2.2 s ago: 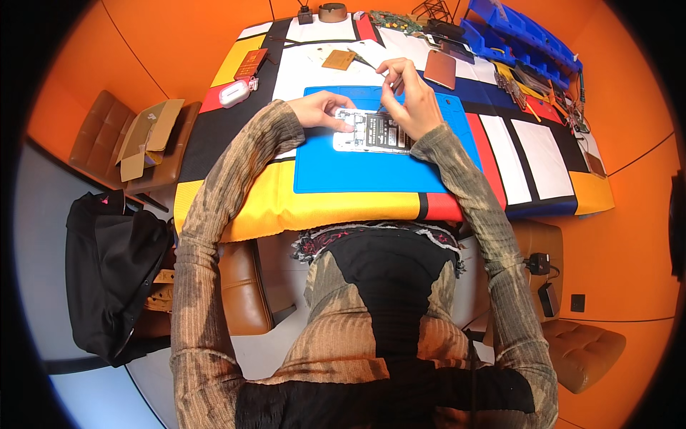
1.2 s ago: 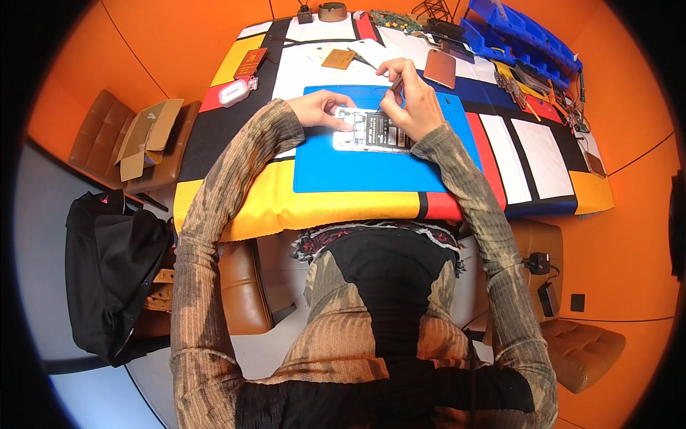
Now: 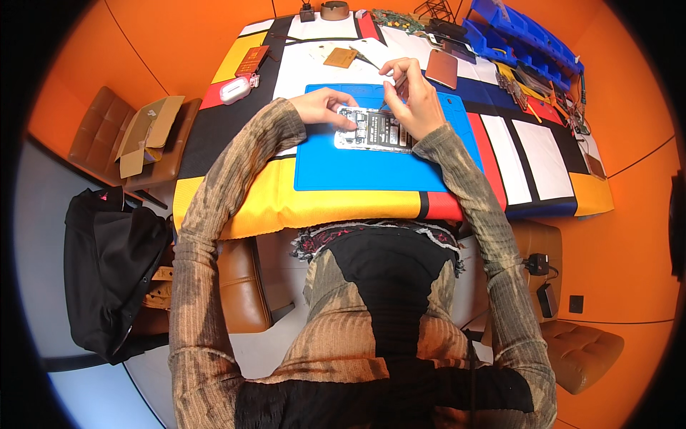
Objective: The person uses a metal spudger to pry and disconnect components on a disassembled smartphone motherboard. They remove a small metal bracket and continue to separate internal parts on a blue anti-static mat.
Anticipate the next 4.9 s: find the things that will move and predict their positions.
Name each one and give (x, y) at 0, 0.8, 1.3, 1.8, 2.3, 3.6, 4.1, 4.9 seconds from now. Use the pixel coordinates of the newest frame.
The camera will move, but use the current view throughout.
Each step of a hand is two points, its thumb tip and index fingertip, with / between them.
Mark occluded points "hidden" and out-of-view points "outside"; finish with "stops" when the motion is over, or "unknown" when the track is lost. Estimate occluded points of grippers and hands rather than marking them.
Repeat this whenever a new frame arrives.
thin metal spudger: (396, 87) (394, 86) (393, 87) (406, 81) (417, 75) (413, 80) (412, 79) (415, 117)
left hand: (355, 124)/(355, 120) (371, 116)/(351, 124) (365, 112)/(352, 116) (368, 119)/(369, 116) (357, 115)/(362, 112) (370, 126)/(374, 122) (340, 78)/(336, 78) (343, 78)/(335, 83)
right hand: (386, 86)/(396, 76) (388, 90)/(392, 74) (385, 94)/(390, 77) (396, 83)/(405, 72) (403, 73)/(418, 68) (403, 74)/(418, 68) (407, 70)/(418, 64) (416, 110)/(414, 100)

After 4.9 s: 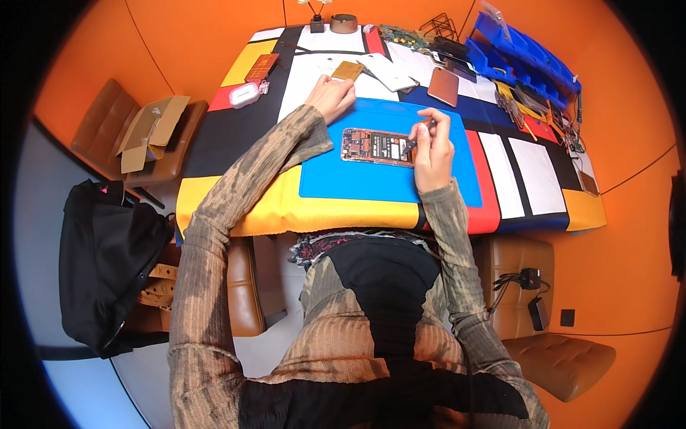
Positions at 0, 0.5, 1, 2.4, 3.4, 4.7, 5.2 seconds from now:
left hand: (354, 91)/(346, 96) (361, 102)/(351, 100) stops
right hand: (423, 125)/(421, 114) (424, 125)/(422, 114) (414, 130)/(410, 121) (413, 134)/(417, 123) stops

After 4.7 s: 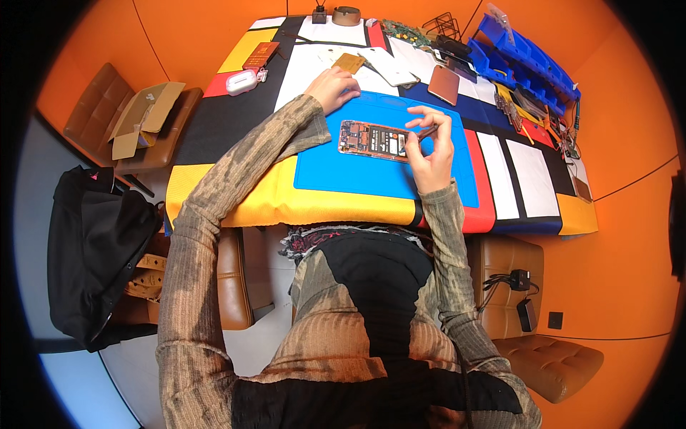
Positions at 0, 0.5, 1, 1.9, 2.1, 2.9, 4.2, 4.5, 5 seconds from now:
thin metal spudger: (423, 134) (423, 135) (426, 132) (426, 132) (435, 134) (442, 132) (408, 120) (399, 119) (402, 119)
right hand: (414, 137)/(422, 125) (413, 135)/(422, 124) (414, 133)/(425, 123) (413, 137)/(426, 122) (425, 135)/(440, 123) (438, 130)/(454, 118) (397, 124)/(405, 113) (390, 120)/(397, 115) (394, 119)/(403, 116)

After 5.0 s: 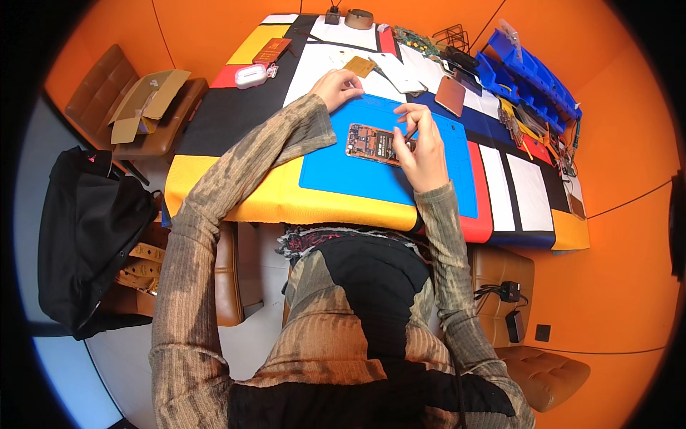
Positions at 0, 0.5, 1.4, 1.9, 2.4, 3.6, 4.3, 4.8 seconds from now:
thin metal spudger: (411, 133) (407, 129) (414, 130) (414, 130) (416, 128) (468, 99) (456, 105) (453, 103)
left hand: (363, 93)/(356, 90) (365, 91)/(352, 94) (364, 97)/(355, 94) (363, 96)/(359, 92) (383, 157)/(382, 148) (378, 126)/(373, 125) (351, 92)/(346, 89) (360, 90)/(358, 87)
right hand: (402, 132)/(412, 131) (397, 131)/(406, 126) (402, 133)/(411, 125) (404, 134)/(413, 123) (406, 128)/(414, 122) (483, 88)/(484, 86) (468, 92)/(468, 92) (462, 90)/(461, 86)

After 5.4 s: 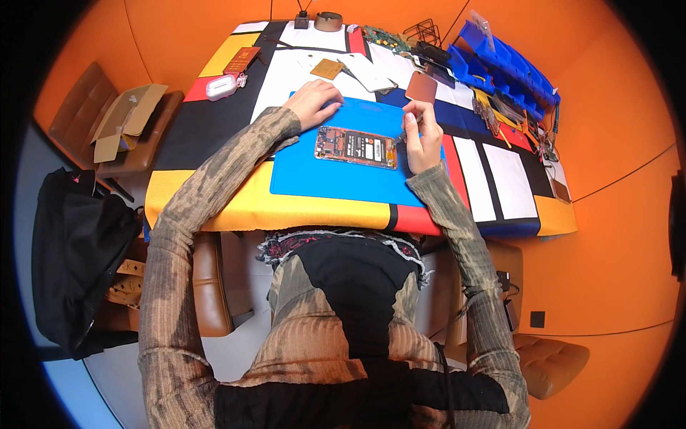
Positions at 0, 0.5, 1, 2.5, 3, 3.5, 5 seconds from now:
thin metal spudger: (403, 134) (401, 136) (399, 136) (417, 118) (428, 116) (429, 117) (421, 129)
left hand: (338, 108)/(337, 103) (338, 108)/(337, 103) (337, 108)/(336, 104) (373, 151)/(374, 147) (368, 146)/(376, 141) (370, 147)/(370, 144) (327, 96)/(326, 95)
right hand: (410, 113)/(406, 111) (407, 115)/(405, 112) (401, 117)/(399, 114) (404, 125)/(417, 113) (416, 116)/(430, 106) (418, 115)/(433, 105) (429, 113)/(432, 106)

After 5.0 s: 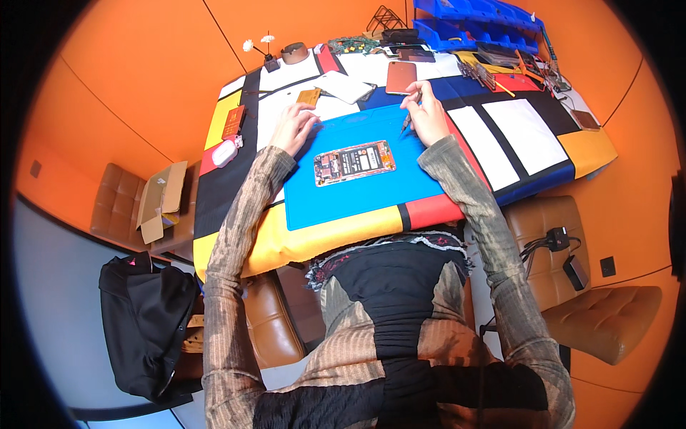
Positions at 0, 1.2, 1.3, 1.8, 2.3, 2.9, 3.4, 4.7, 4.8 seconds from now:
opened smartphone with exposed battery: (355, 162) (360, 159) (360, 159) (359, 162) (358, 161) (357, 163) (356, 160) (336, 86) (332, 82)
thin metal spudger: (408, 119) (403, 127) (403, 128) (399, 129) (397, 129) (395, 131) hidden hidden hidden
left hand: (315, 124)/(315, 123) (360, 179)/(352, 141) (362, 180)/(353, 140) (359, 152)/(354, 146) (350, 144)/(354, 148) (359, 143)/(351, 153) (359, 140)/(350, 151) (346, 120)/(349, 146) (347, 121)/(349, 147)
right hand: (408, 101)/(409, 93) (385, 138)/(386, 140) (385, 139)/(387, 142) (382, 138)/(383, 144) (385, 138)/(385, 145) (372, 138)/(387, 151) (384, 133)/(384, 142) (371, 82)/(377, 85) (364, 79)/(371, 81)

